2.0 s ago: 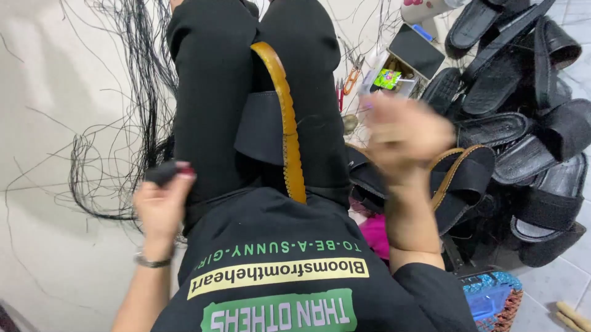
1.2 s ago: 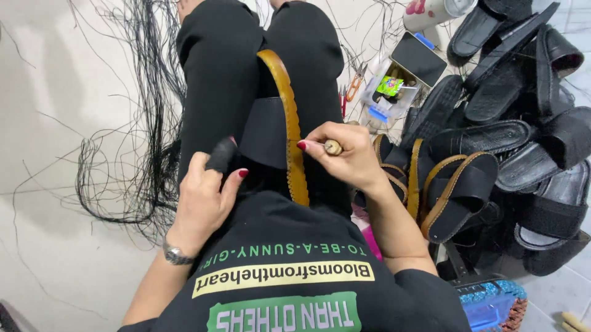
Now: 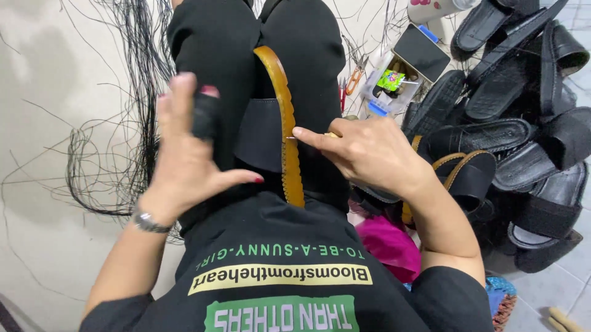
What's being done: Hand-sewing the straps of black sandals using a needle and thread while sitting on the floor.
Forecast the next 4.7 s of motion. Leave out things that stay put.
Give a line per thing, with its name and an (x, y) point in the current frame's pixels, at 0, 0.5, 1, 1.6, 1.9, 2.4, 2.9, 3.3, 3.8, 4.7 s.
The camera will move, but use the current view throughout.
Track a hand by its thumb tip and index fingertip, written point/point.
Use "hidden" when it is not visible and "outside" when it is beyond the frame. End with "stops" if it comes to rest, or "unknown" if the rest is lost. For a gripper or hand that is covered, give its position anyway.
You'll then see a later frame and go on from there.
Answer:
black sandal with tan sole: (274, 129) (285, 125) (268, 97) (266, 116) (270, 129) stops
wooden-handled sewing awl: (325, 136) (324, 136) (321, 98) (306, 120) (342, 157) (342, 157) (294, 136) (330, 164) (347, 154) (590, 90)
black sewing thread: hidden hidden (258, 156) (232, 161) (259, 186) (256, 183) (254, 167) (295, 151) (216, 167) (320, 125)
left hand: (258, 175)/(211, 87) (297, 168)/(280, 94) (275, 166)/(259, 151) (211, 189)/(208, 176) (248, 192)/(254, 185) (253, 182)/(256, 178) (253, 164)/(254, 167) (243, 178)/(242, 171) (205, 168)/(199, 155) (130, 197)/(120, 194)
right hand: (324, 145)/(301, 128) (326, 153)/(305, 122) (325, 106)/(319, 95) (310, 119)/(305, 116) (263, 170)/(262, 155) (254, 175)/(251, 165) (300, 134)/(297, 124) (347, 176)/(327, 154) (310, 162)/(311, 147) (550, 71)/(581, 77)

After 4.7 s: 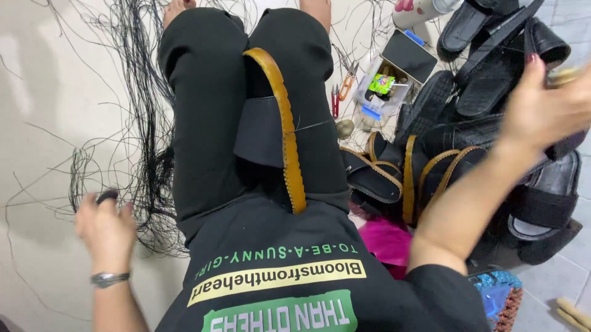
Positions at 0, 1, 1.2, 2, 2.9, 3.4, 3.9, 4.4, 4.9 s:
wooden-handled sewing awl: (563, 78) (430, 86) (360, 139) (313, 142) (321, 133) (308, 128) (294, 122) (280, 116) (337, 159)
black sewing thread: (314, 125) (316, 119) (245, 176) (291, 143) hidden hidden (226, 183) (258, 155) (301, 130)
left hand: (132, 206)/(122, 204) (230, 193)/(233, 178) (231, 203)/(241, 190) (249, 212)/(231, 228) (289, 168)/(271, 96) (266, 173)/(237, 127) (200, 196)/(204, 190) (259, 163)/(251, 155) (211, 175)/(204, 163)
right hand: (525, 63)/(553, 67) (426, 85)/(416, 73) (362, 121)/(350, 100) (301, 145)/(294, 121) (325, 146)/(300, 119) (312, 128)/(295, 115) (301, 128)/(298, 128) (294, 120)/(302, 120) (309, 164)/(312, 129)

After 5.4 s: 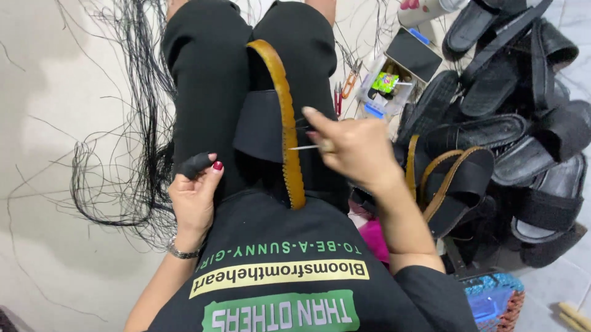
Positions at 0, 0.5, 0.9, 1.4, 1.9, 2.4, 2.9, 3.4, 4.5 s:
black sandal with tan sole: (272, 124) (272, 124) (272, 124) (272, 124) (272, 124) (272, 124) (272, 124) (272, 124) (289, 122)
wooden-handled sewing awl: (323, 146) (356, 134) (348, 133) (339, 131) (343, 124) (333, 112) hidden hidden (331, 131)
black sewing thread: (297, 124) (311, 117) (304, 131) (300, 127) (307, 120) (299, 120) hidden hidden hidden
left hand: (219, 164)/(211, 153) (168, 172)/(161, 165) (79, 211)/(46, 193) (250, 176)/(250, 187) (242, 172)/(248, 185) (258, 183)/(236, 206) (101, 172)/(74, 161) (196, 143)/(142, 81) (289, 150)/(279, 110)
right hand: (324, 134)/(312, 118) (353, 110)/(347, 104) unknown

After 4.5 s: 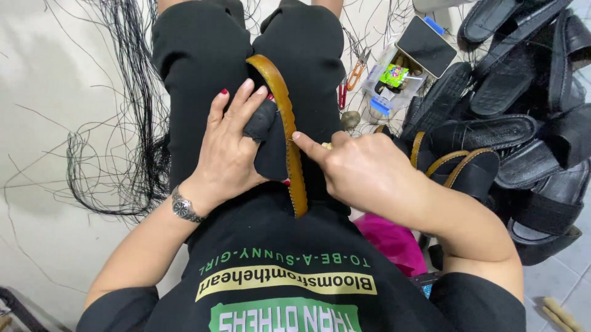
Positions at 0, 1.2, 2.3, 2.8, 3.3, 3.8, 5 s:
black sandal with tan sole: (280, 136) (272, 146) (272, 146) (272, 146) (272, 146) (272, 146) (287, 143)
wooden-handled sewing awl: (327, 147) (337, 156) (334, 170) (399, 149) (352, 158) (343, 142) (326, 154)
black sewing thread: hidden (254, 196) (219, 168) (324, 126) (304, 146) (299, 136) hidden
left hand: (280, 162)/(270, 120) (246, 195)/(249, 192) (209, 170)/(197, 152) (159, 180)/(142, 169) (246, 198)/(236, 192) (257, 189)/(237, 205) (294, 177)/(285, 110)
right hand: (329, 164)/(301, 131) (262, 197)/(263, 185) (303, 179)/(305, 178) (382, 111)/(379, 113) (325, 145)/(328, 123) (310, 132)/(314, 139) (331, 159)/(310, 126)

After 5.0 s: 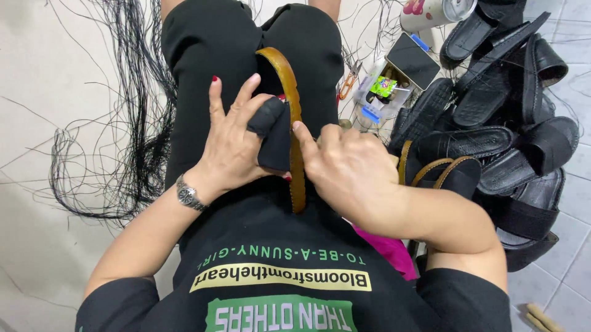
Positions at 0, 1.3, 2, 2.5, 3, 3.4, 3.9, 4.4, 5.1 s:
wooden-handled sewing awl: (319, 140) hidden (335, 143) (345, 152) (336, 145) (329, 139) (324, 120) (333, 130) (324, 135)
black sewing thread: hidden (249, 157) (302, 126) (313, 135) (314, 121) (298, 130) (286, 125) hidden hidden
left hand: (286, 170)/(281, 103) (240, 170)/(242, 162) (204, 174)/(197, 162) (218, 169)/(209, 158) (109, 184)/(101, 185) (239, 217)/(244, 205) (249, 192)/(225, 216) (222, 160)/(141, 83) (283, 170)/(274, 102)
right hand: (324, 147)/(305, 116) (310, 113)/(311, 112) (342, 153)/(344, 140) (343, 150)/(340, 147) (577, 90)/(577, 94) (309, 139)/(309, 135) (293, 115)/(296, 126) (331, 141)/(309, 121) (327, 149)/(304, 118)

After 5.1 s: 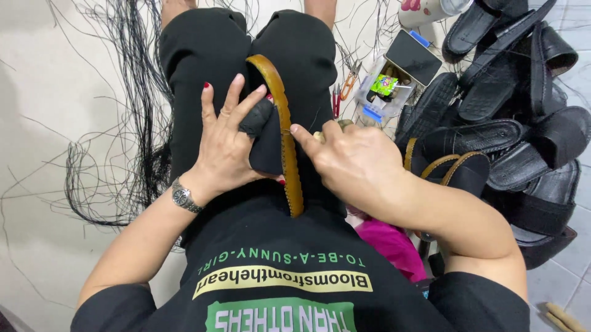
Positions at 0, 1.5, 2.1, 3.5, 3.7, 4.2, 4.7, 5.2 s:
black sandal with tan sole: (277, 136) (282, 122) (272, 136) (280, 132) stops
wooden-handled sewing awl: (319, 136) (308, 115) (299, 130) (548, 103) (529, 113) (339, 128) (326, 126) (327, 126)
black sewing thread: hidden hidden hidden (320, 117) (308, 121) (301, 121) (288, 125) hidden
left hand: (283, 172)/(271, 104) (267, 163)/(257, 159) (274, 165)/(267, 164) (90, 179)/(68, 173) (153, 172)/(132, 154) (245, 220)/(256, 214) (263, 193)/(247, 214) (243, 171)/(190, 87)
right hand: (324, 150)/(301, 120) (321, 121)/(323, 115) (321, 138)/(315, 128) (535, 60)/(523, 63) (510, 97)/(537, 65) (312, 117)/(312, 121) (296, 127)/(299, 128) (325, 134)/(297, 115)

